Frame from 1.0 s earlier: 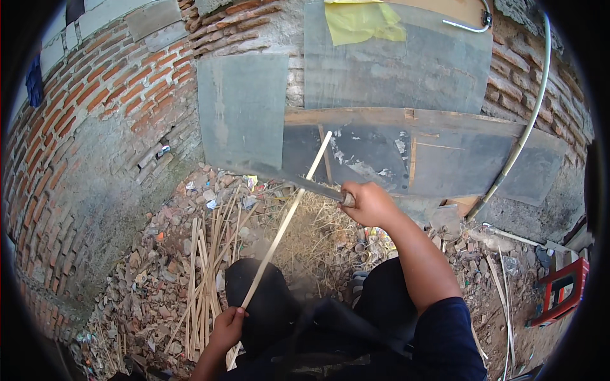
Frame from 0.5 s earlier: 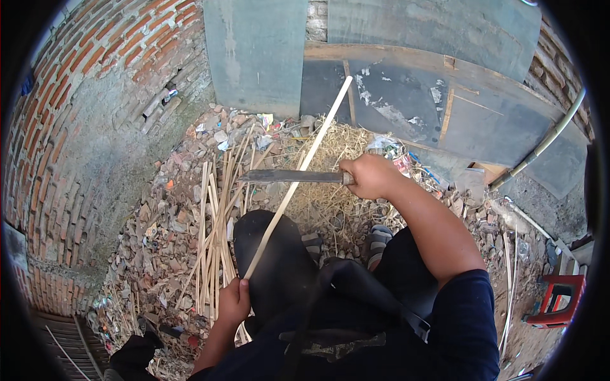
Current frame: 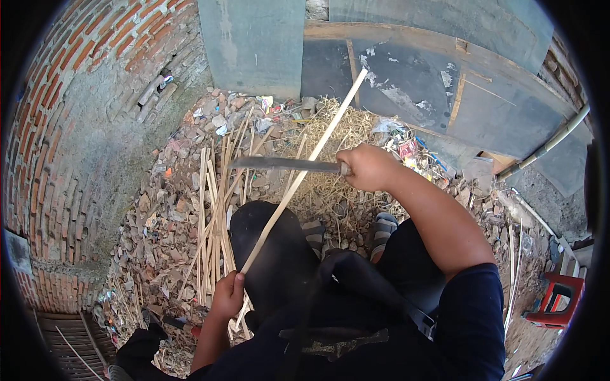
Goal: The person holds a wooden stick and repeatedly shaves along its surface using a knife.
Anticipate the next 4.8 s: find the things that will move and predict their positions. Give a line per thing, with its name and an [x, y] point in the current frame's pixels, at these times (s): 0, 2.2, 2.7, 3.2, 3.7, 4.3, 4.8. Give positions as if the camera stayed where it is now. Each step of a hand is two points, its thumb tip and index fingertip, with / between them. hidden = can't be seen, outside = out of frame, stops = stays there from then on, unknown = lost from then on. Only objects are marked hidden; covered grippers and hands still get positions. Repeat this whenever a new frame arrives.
long pale wooden stick: [291, 193] [283, 198] [288, 204] [293, 202] [290, 206] stops
long-bladed knife: [295, 165] [289, 187] [295, 172] [339, 121] [347, 120] [328, 134] [304, 170]
right hand: [351, 175]/[348, 166] [349, 181]/[346, 175] [351, 179]/[345, 173] [377, 157]/[375, 152] [381, 151]/[379, 146] [376, 155]/[374, 148] [362, 176]/[358, 168]

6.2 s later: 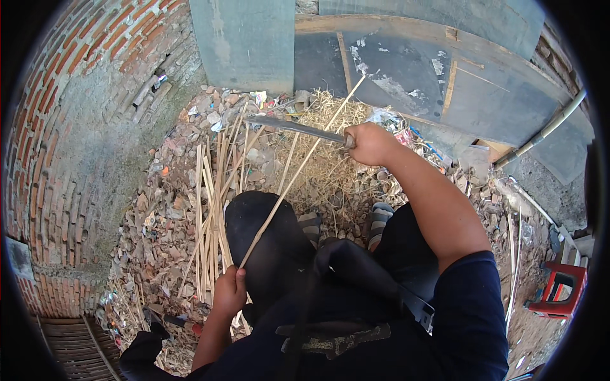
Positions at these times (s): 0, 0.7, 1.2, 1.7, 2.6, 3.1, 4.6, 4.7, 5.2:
long-bladed knife: [306, 130] [329, 109] [299, 131] [286, 155] [311, 123] [306, 136] [295, 141] [315, 115] [312, 118]
right hand: [355, 151]/[352, 145] [366, 139]/[364, 134] [351, 152]/[349, 147] [348, 158]/[342, 153] [366, 142]/[363, 134] [367, 140]/[363, 133] [355, 151]/[353, 143] [365, 137]/[362, 132] [359, 147]/[357, 142]

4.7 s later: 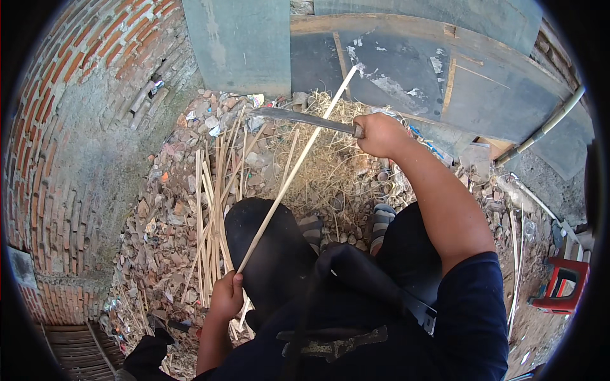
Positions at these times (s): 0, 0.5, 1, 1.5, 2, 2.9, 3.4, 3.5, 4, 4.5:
long pale wooden stick: [281, 195] [280, 200] [282, 207] [280, 206] [282, 203] [287, 182] [286, 172] [284, 172] [285, 180] [299, 179]
long-bladed knife: [313, 120] [310, 123] [329, 117] [322, 117] [342, 96] [342, 92] [349, 70] [350, 67] [322, 98] [303, 141]
left hand: [240, 273]/[238, 285] [241, 273]/[238, 283] [242, 275]/[236, 283] [240, 273]/[234, 281] [240, 273]/[235, 283] [235, 268]/[236, 288] [237, 271]/[240, 285] [242, 271]/[240, 282] [235, 291]/[220, 285] [241, 291]/[233, 299]
right hand: [363, 141]/[361, 135] [358, 151]/[355, 146] [368, 144]/[365, 140] [367, 142]/[365, 138] [380, 129]/[379, 125] [381, 128]/[380, 121] [382, 118]/[381, 108] [379, 117]/[379, 107] [369, 134]/[365, 123] [359, 154]/[356, 145]

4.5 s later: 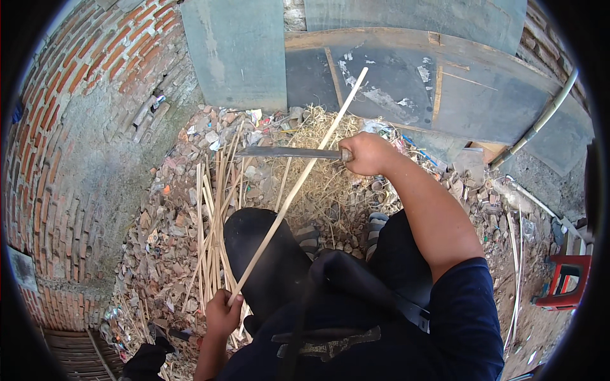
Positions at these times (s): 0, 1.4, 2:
long-bladed knife: [298, 152] [278, 174] [293, 158]
left hand: [240, 295]/[232, 303] [243, 289]/[240, 299] [245, 285]/[242, 294]
right hand: [352, 163]/[349, 155] [334, 175]/[332, 169] [346, 166]/[343, 160]

